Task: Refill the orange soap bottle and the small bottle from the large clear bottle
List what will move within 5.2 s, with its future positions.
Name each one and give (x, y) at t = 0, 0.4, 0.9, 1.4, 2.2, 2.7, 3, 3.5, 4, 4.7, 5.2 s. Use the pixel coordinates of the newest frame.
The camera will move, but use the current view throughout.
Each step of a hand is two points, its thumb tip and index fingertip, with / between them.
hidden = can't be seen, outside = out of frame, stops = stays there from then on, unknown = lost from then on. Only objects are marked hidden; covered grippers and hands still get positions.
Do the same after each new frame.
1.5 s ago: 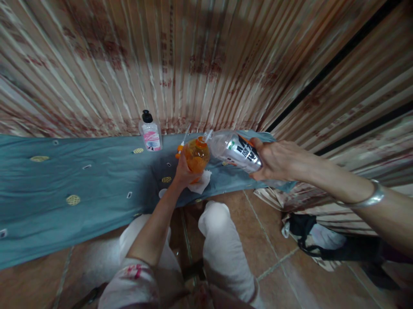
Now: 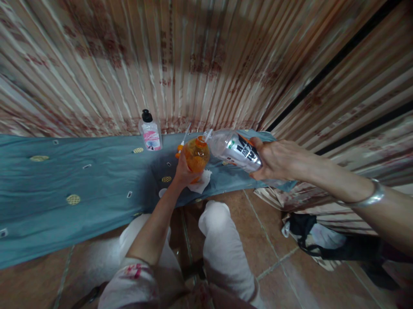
right hand: (251, 171)/(252, 150) (252, 171)/(252, 150) (251, 171)/(253, 151) (251, 171)/(253, 150) (251, 171)/(253, 150) (252, 171)/(252, 149) (252, 170)/(252, 150) (252, 170)/(252, 150) (251, 171)/(251, 150) (244, 174)/(243, 151) (240, 173)/(244, 149)

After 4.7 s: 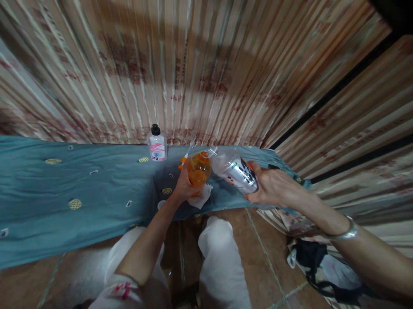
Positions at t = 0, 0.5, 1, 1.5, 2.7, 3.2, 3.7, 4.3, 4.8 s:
right hand: (245, 192)/(246, 168) (242, 191)/(247, 167) (238, 197)/(240, 175) (239, 192)/(244, 160) (250, 189)/(243, 156) (251, 188)/(243, 156) stops

